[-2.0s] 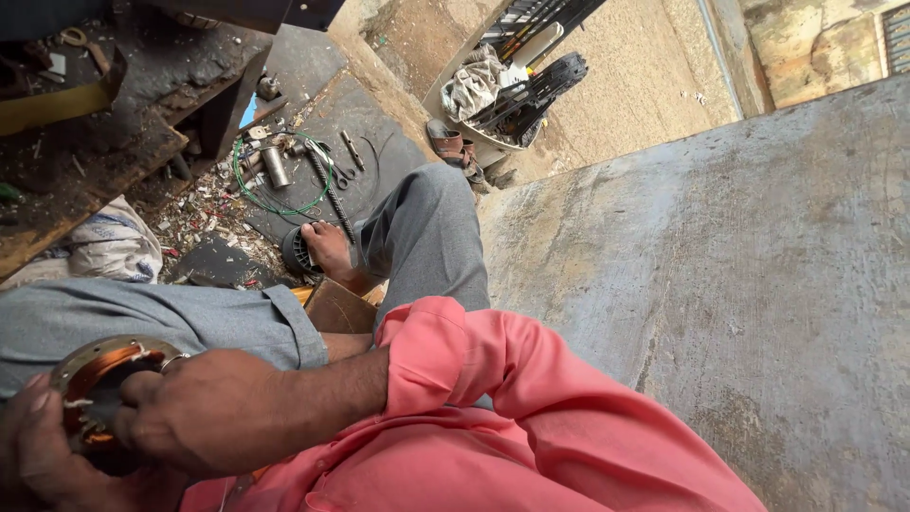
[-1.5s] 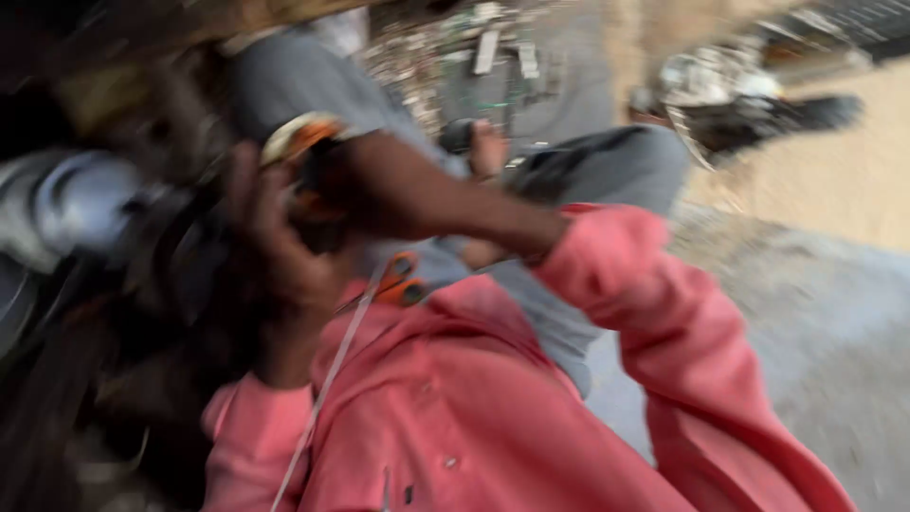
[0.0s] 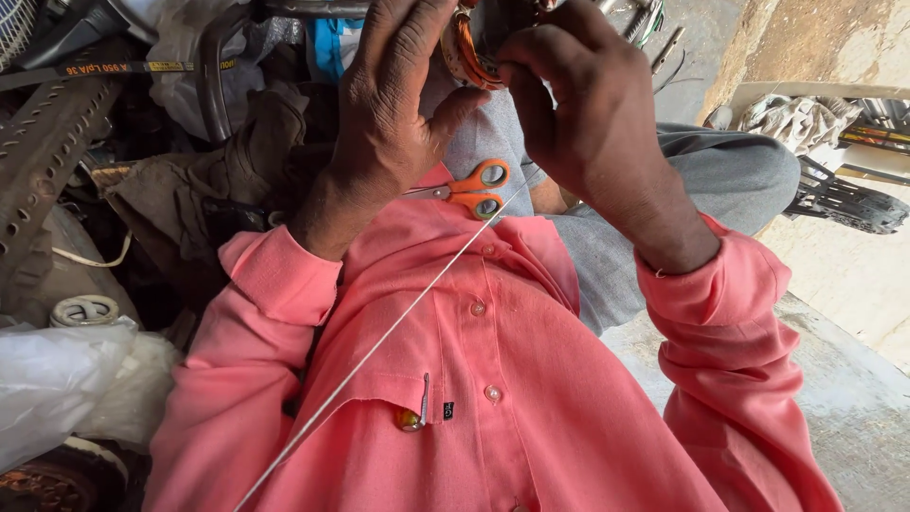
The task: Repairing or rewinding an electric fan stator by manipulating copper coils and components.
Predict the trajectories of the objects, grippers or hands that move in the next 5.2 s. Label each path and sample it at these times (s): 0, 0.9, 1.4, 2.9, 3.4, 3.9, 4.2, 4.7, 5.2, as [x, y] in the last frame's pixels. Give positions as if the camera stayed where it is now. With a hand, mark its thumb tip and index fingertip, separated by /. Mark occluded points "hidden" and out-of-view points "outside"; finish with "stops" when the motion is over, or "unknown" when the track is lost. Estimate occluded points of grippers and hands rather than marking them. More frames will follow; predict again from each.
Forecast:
copper-wound fan stator: [483, 40] [492, 32] [511, 28] [513, 21] stops
white binding thread: [391, 330] [358, 309] [376, 324] [384, 319] [390, 317] [385, 314] [387, 319] [388, 322] [357, 294]
left hand: [488, 101]/outside [497, 101]/[466, 69] [477, 81]/[457, 80] [473, 69]/[466, 68] [480, 77]/[459, 71] [483, 85]/[465, 73] [477, 71]/[496, 34] [471, 72]/[490, 24] [494, 103]/[487, 82]
right hand: [513, 68]/[514, 60] [492, 104]/[499, 81] [515, 88]/[526, 78] [493, 103]/[490, 94] [478, 99]/[488, 83] [475, 93]/[492, 78] [488, 94]/[493, 83] [493, 99]/[505, 81] [497, 100]/[491, 93]

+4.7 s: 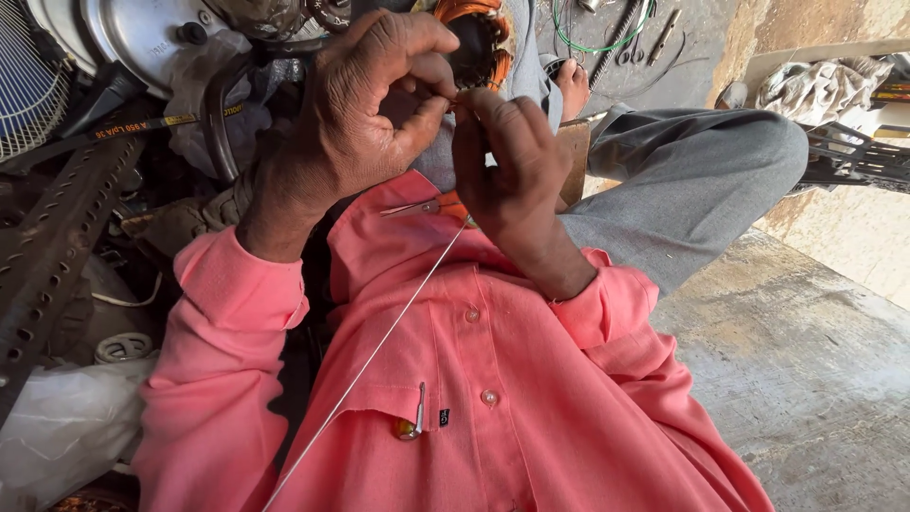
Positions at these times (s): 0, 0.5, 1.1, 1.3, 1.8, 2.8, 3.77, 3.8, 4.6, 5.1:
orange-handled scissors: [442, 205] [442, 205] [442, 205] [442, 205] [442, 205] [442, 205] [442, 205] [442, 205] [470, 194] [532, 115]
white binding thread: [381, 341] [351, 316] [378, 341] [375, 340] [368, 338] [336, 332] [328, 321] [328, 320] [337, 341] [336, 347]
left hand: [439, 91]/[444, 47] [464, 119]/[451, 102] [431, 100]/[434, 64] [436, 90]/[434, 57] [434, 103]/[411, 106] [439, 84]/[426, 48] [410, 101]/[432, 90] [406, 106]/[427, 96] [428, 109]/[416, 109] [436, 111]/[437, 103]
right hand: [467, 114]/[475, 96] [472, 113]/[466, 107] [462, 140]/[461, 112] [448, 144]/[442, 105] [451, 127]/[449, 102] [460, 106]/[462, 97] [443, 215]/[427, 187] [442, 231]/[423, 198] [474, 236]/[447, 186] [552, 160]/[532, 98]

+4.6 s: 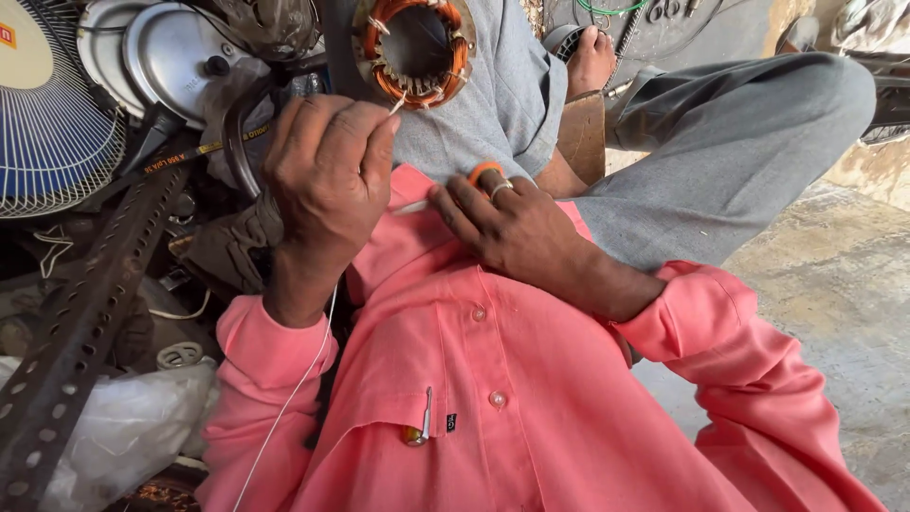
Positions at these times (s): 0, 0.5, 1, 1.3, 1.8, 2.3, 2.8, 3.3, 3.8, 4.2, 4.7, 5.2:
copper-wound fan stator: [415, 44] [415, 44] [415, 44] [415, 44] [415, 44] [413, 36] [417, 35] [408, 38] [423, 29] [438, 51] [439, 45] [446, 48]
orange-handled scissors: [458, 192] [499, 106] [478, 77] [477, 75] [454, 210] stops
white binding thread: [318, 353] [308, 362] [310, 361] [309, 364] [292, 371] [281, 354] [285, 343] [286, 337] [306, 344] [369, 333] [371, 315] [375, 304]
left hand: [392, 113]/[377, 116] [393, 117]/[387, 110] [397, 114]/[398, 107] [405, 110]/[400, 103] [366, 161]/[361, 131] [425, 121]/[411, 92] [424, 113]/[415, 79] [417, 119]/[410, 101] [451, 84]/[481, 47] [439, 109]/[452, 90] [462, 87]/[502, 31] [467, 74]/[474, 65]
right hand: [472, 233]/[435, 185] [528, 150]/[495, 87] [477, 144]/[427, 97] [464, 144]/[421, 92] [470, 245]/[456, 220] [447, 107]/[424, 72] [433, 120]/[422, 83] [456, 84]/[445, 77] [478, 154]/[505, 61] [447, 108]/outside [451, 104]/[487, 3] [459, 105]/outside

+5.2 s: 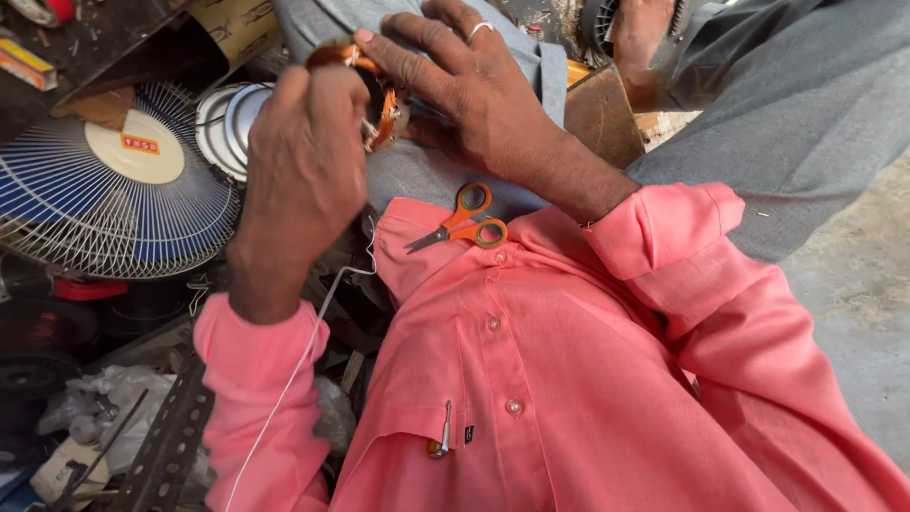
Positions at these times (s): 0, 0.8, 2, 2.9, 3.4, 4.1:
copper-wound fan stator: [358, 94] [350, 105] [329, 110] [322, 122] [330, 112] [334, 117]
white binding thread: [310, 341] [306, 355] [320, 390] [317, 392] [346, 398] [345, 399]
left hand: [357, 118]/[355, 111] [346, 125]/[347, 116] [357, 160]/[353, 159] [351, 163]/[353, 167] [335, 168]/[293, 154] [340, 162]/[286, 150]
right hand: [404, 133]/[368, 40] [409, 130]/[361, 50] [418, 138]/[374, 100] [390, 146]/[362, 122] [393, 142]/[376, 116] [396, 134]/[375, 114]

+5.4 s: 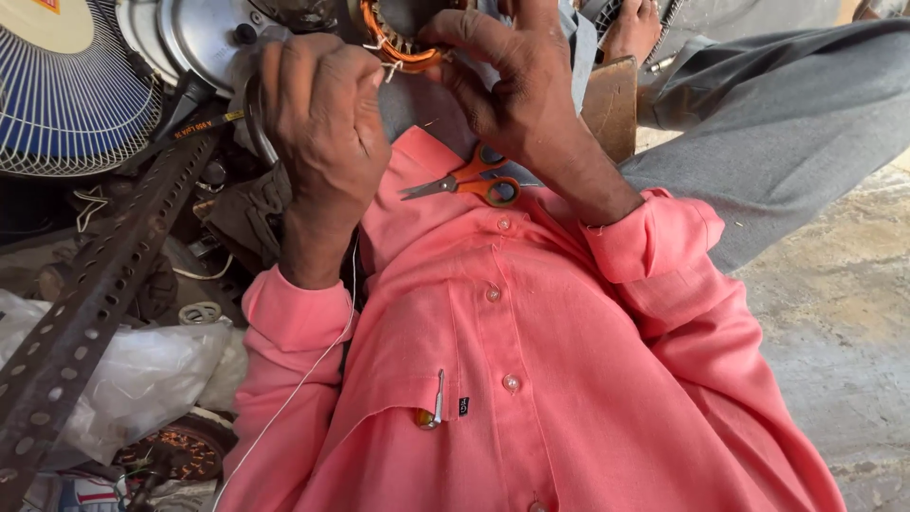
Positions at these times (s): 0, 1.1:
copper-wound fan stator: [409, 21] [386, 26]
left hand: [373, 64]/[365, 65] [329, 74]/[322, 90]
right hand: [435, 70]/[438, 32] [403, 76]/[412, 27]

